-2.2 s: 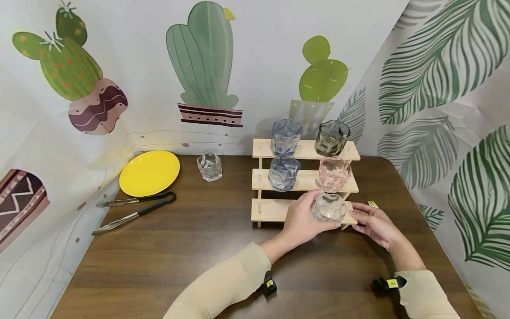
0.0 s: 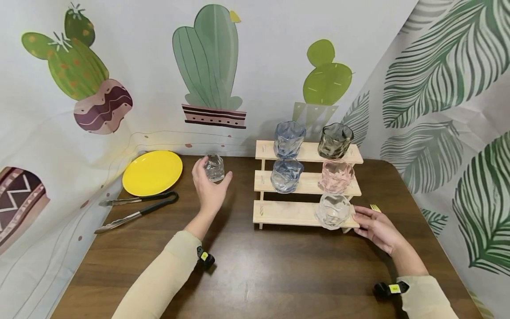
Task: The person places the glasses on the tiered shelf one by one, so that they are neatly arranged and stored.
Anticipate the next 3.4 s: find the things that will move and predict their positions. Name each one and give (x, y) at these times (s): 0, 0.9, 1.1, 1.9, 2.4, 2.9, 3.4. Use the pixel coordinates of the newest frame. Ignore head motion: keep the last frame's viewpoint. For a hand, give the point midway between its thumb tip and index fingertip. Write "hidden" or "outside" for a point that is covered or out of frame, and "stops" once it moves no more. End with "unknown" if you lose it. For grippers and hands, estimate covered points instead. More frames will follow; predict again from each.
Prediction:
clear glass: (214, 168) (211, 166) (211, 165) (214, 169) (227, 189) (259, 207) (281, 210)
left hand: (220, 165) (214, 163) (214, 163) (216, 168) (231, 191) (264, 208) (284, 211)

